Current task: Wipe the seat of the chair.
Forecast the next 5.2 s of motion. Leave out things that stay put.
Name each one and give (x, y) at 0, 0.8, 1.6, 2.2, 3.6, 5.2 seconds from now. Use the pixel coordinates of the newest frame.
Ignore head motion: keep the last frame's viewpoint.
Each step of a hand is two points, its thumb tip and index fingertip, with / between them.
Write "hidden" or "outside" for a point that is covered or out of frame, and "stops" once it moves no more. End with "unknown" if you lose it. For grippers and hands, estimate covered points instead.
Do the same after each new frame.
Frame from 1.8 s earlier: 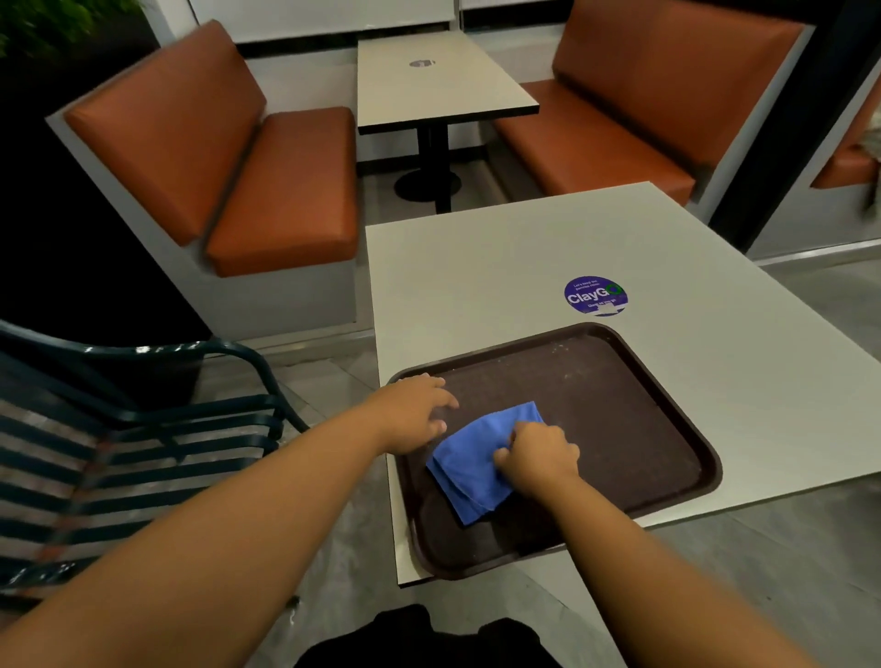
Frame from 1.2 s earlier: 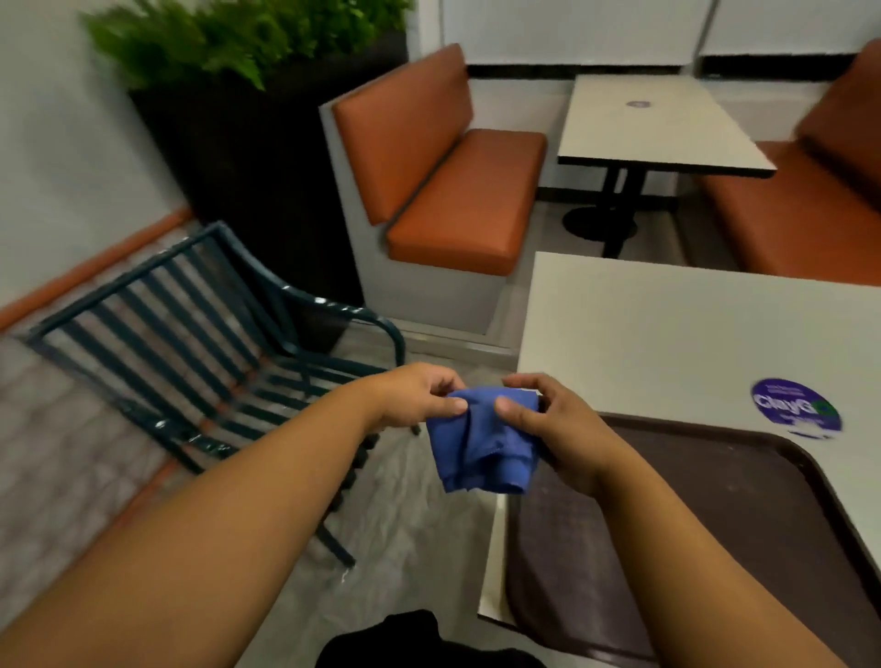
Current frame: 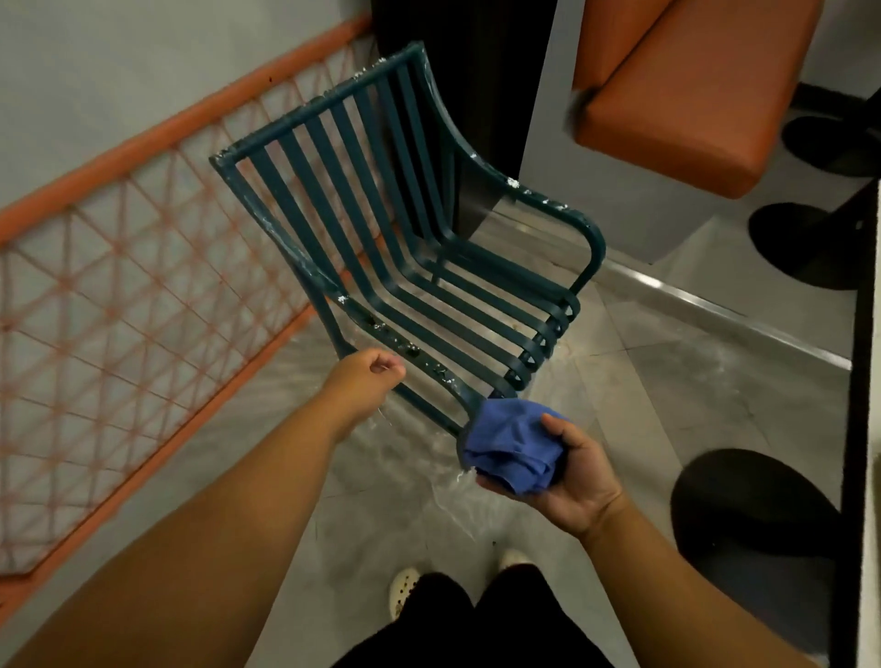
blue cloth: (512, 443) (464, 388) (481, 422) (477, 426) (465, 440) (469, 461)
left hand: (402, 366)/(404, 368) (423, 369)/(425, 371) (429, 365)/(427, 368) (427, 364)/(429, 371) (429, 392)/(429, 382) (459, 388)/(463, 390)
right hand: (531, 423)/(503, 416) (464, 375)/(470, 370) (475, 386)/(461, 407) (491, 404)/(473, 411) (476, 426)/(462, 428) (471, 452)/(485, 440)

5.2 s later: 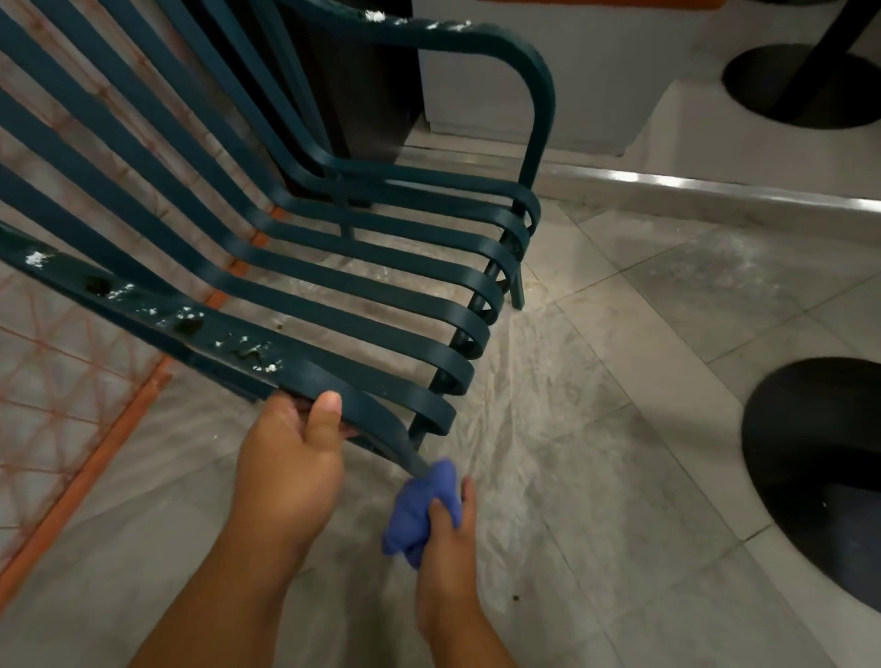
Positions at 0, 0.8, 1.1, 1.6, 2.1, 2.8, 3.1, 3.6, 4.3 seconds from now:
blue cloth: (421, 510) (401, 482) (390, 479) (290, 370) (239, 345) (257, 352) (279, 372) (191, 311) (176, 299)
left hand: (326, 387)/(342, 388) (328, 387)/(343, 385) (332, 393)/(345, 381) (281, 416)/(299, 388) (153, 368)/(161, 353) (139, 343)/(167, 332) (149, 337)/(168, 327) (129, 324)/(161, 320) (94, 366)/(125, 360)
right hand: (421, 493)/(443, 461) (422, 468)/(413, 470) (400, 456)/(400, 421) (273, 399)/(287, 322) (211, 363)/(250, 292) (219, 360)/(272, 343) (238, 309)/(250, 357) (166, 335)/(202, 264) (203, 380)/(125, 308)

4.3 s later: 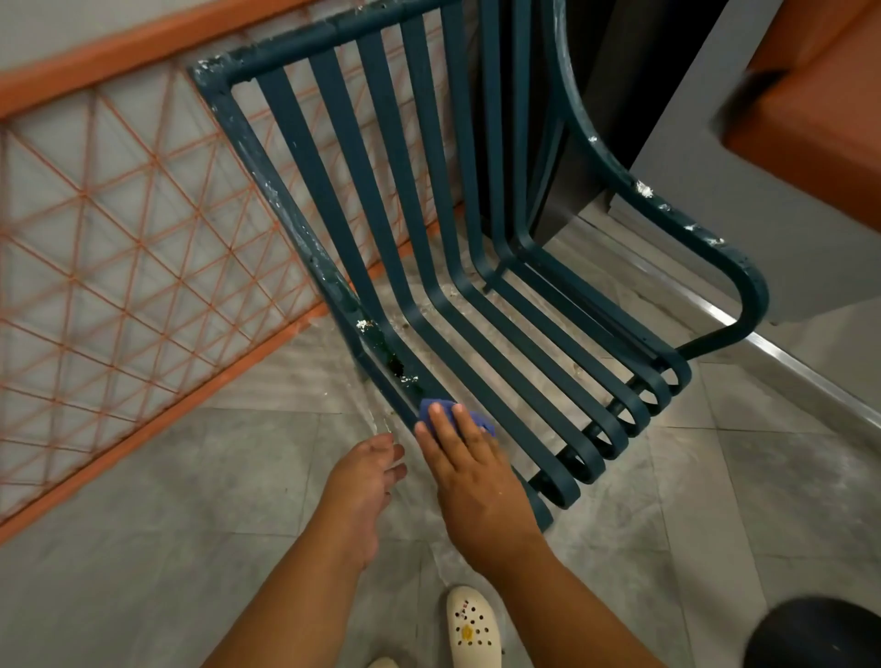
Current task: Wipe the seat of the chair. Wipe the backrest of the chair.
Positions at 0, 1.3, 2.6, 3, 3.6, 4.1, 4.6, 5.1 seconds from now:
blue cloth: (452, 416) (469, 453) (405, 391) (411, 372) (415, 387) (419, 397) (419, 384) (418, 381)
left hand: (397, 446)/(399, 432) (405, 446)/(404, 429) (355, 443)/(355, 429) (357, 439)/(359, 425) (366, 416)/(371, 405) (407, 382)/(404, 389) (441, 380)/(405, 386) (430, 377)/(406, 398)
right hand: (446, 477)/(426, 415) (462, 413)/(462, 446) (410, 414)/(406, 357) (420, 424)/(390, 371) (406, 442)/(371, 400) (440, 400)/(446, 349) (464, 413)/(462, 394) (455, 414)/(446, 416)

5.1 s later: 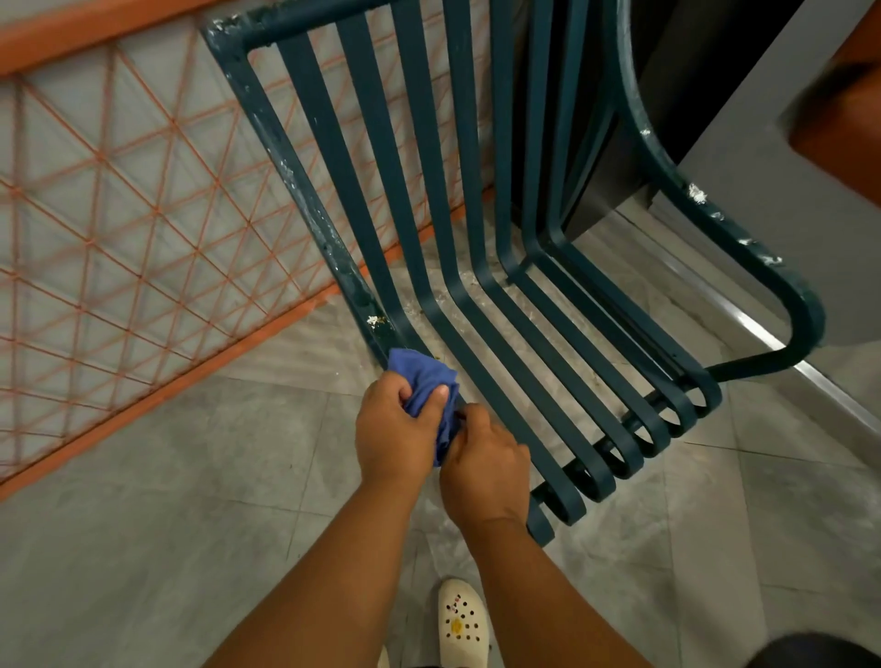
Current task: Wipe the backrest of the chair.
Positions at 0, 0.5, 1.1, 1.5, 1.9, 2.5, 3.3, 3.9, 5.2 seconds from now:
blue cloth: (427, 388) (408, 372) (422, 403) (390, 357) (428, 372) (406, 326) (408, 324) (377, 274) (379, 281)
left hand: (440, 385)/(413, 405) (414, 370)/(404, 384) (434, 404)/(422, 405) (400, 351)/(385, 358) (428, 388)/(420, 354) (415, 351)/(407, 309) (407, 351)/(406, 311) (374, 306)/(368, 261) (382, 313)/(365, 268)
right hand: (463, 427)/(453, 427) (466, 423)/(456, 421) (452, 413)/(451, 417) (424, 382)/(424, 384) (451, 373)/(441, 383) (437, 374)/(430, 386) (421, 383)/(421, 382) (409, 355)/(410, 355) (406, 355)/(403, 362)

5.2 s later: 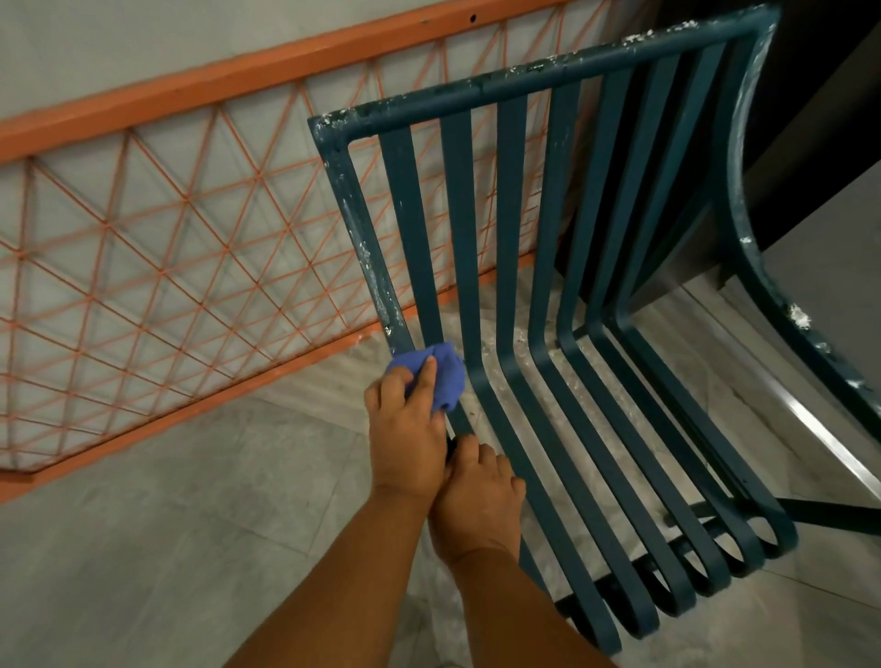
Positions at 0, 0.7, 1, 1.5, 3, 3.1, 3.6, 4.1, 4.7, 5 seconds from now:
blue cloth: (435, 375) (423, 354) (411, 321) (410, 327) (402, 317) (397, 294) (378, 253) (400, 314) (367, 230) (370, 256)
left hand: (433, 409)/(422, 360) (426, 376)/(410, 356) (413, 352)/(394, 330) (406, 343)/(391, 334) (408, 342)/(384, 326) (393, 322)/(379, 302) (374, 283)/(357, 262) (405, 322)/(376, 319) (381, 247)/(342, 239) (382, 259)/(345, 242)
right hand: (453, 464)/(446, 464) (455, 459)/(449, 450) (453, 457)/(448, 447) (443, 463)/(448, 407) (420, 384)/(425, 359) (421, 381)/(426, 358) (419, 381)/(425, 358) (417, 369)/(419, 363) (398, 339)/(415, 322) (396, 341)/(412, 327)

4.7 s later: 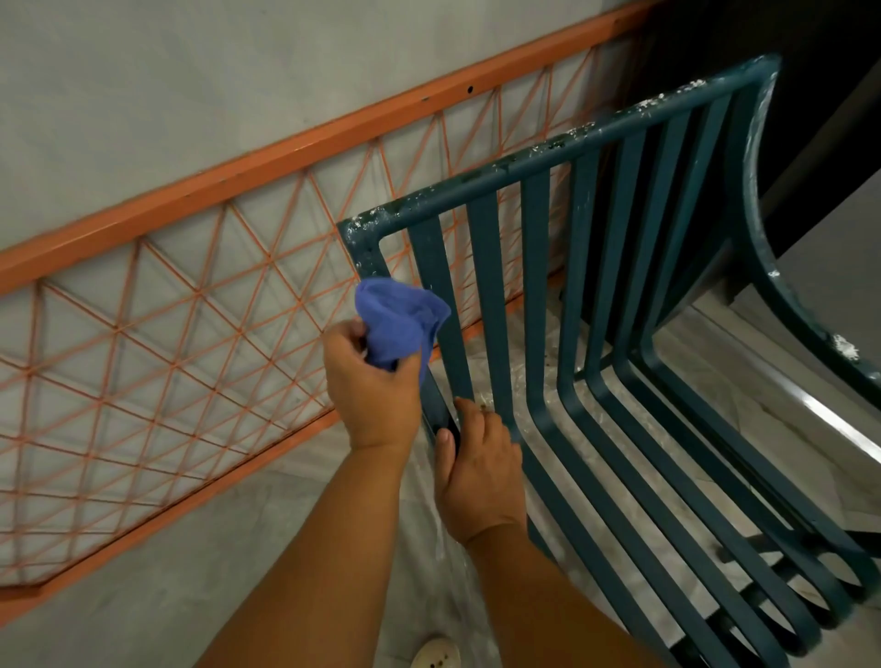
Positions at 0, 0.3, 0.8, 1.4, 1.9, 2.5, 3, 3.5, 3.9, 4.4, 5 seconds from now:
blue cloth: (401, 320) (405, 345) (414, 330) (387, 273) (386, 275) (377, 253) (379, 280) (357, 170) (361, 194) (343, 216) (423, 347)
left hand: (417, 335)/(376, 332) (418, 346)/(379, 335) (428, 340)/(382, 335) (394, 286)/(348, 274) (401, 283)/(354, 280) (390, 255)/(335, 241) (385, 296)/(351, 285) (336, 276)/(306, 246) (293, 267)/(276, 228) (284, 226)/(283, 192) (293, 192)/(305, 170)
right hand: (443, 428)/(454, 402) (440, 429)/(452, 407) (446, 429)/(458, 404) (444, 428)/(453, 404) (438, 427)/(448, 404) (396, 358)/(413, 343) (400, 300)/(415, 285) (370, 190)/(369, 139) (353, 170)/(380, 193) (347, 178)/(380, 212) (424, 388)/(401, 361)

